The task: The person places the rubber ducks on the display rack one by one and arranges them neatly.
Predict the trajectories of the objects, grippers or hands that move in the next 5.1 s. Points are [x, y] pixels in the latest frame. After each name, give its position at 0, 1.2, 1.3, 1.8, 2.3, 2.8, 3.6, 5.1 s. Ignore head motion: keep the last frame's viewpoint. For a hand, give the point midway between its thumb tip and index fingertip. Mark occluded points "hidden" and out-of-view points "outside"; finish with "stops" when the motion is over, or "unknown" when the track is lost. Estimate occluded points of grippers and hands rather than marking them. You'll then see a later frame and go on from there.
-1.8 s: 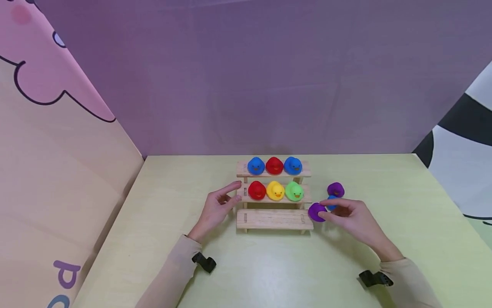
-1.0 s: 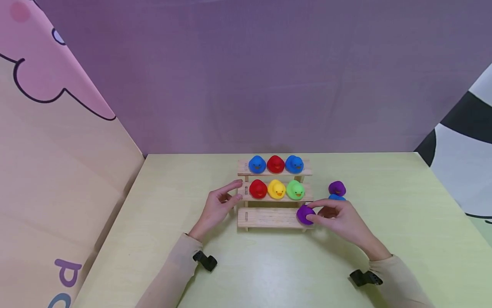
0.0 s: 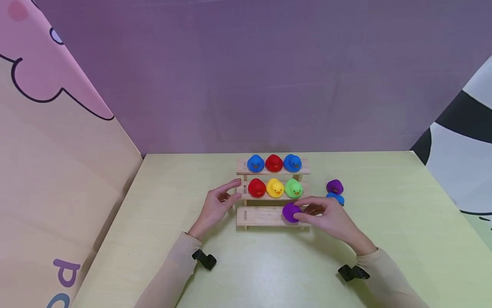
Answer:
purple rubber duck: [291, 213] [270, 215] [268, 215] [260, 214] stops
right hand: [302, 209] [281, 212] [278, 212] [270, 211] [266, 212] [266, 213] [278, 213] [320, 201]

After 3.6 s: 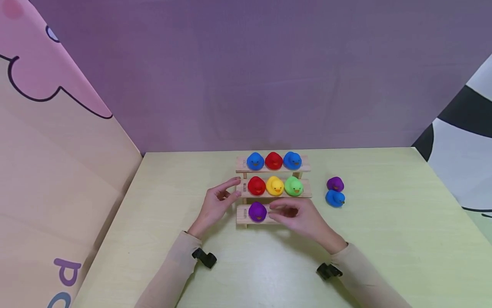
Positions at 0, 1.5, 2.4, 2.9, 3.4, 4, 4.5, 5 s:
right hand: [278, 211] [320, 198] [344, 190] [343, 193] [345, 193] [346, 194] [343, 196] [338, 199]

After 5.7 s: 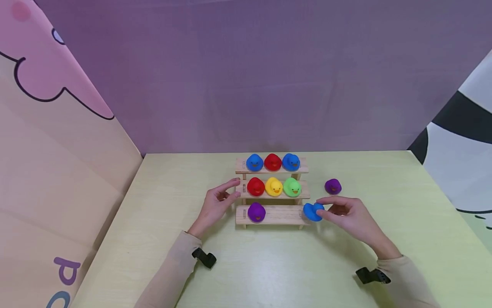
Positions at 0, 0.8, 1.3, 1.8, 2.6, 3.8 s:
blue rubber duck: [313, 211] [295, 212] [282, 213] [276, 213] stops
right hand: [324, 206] [305, 209] [291, 211] [284, 211] [281, 210] [295, 208]

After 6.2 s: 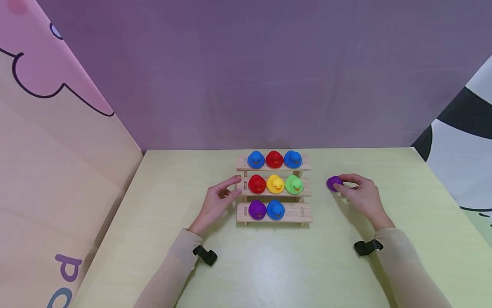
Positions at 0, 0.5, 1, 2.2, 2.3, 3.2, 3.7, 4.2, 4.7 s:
purple rubber duck: [334, 183] [335, 183] [335, 184] [328, 193] [327, 193] [313, 205] [301, 208] [294, 209] [293, 209]
right hand: [341, 180] [342, 180] [343, 180] [339, 189] [337, 189] [324, 203] [312, 207] [305, 207] [303, 208]

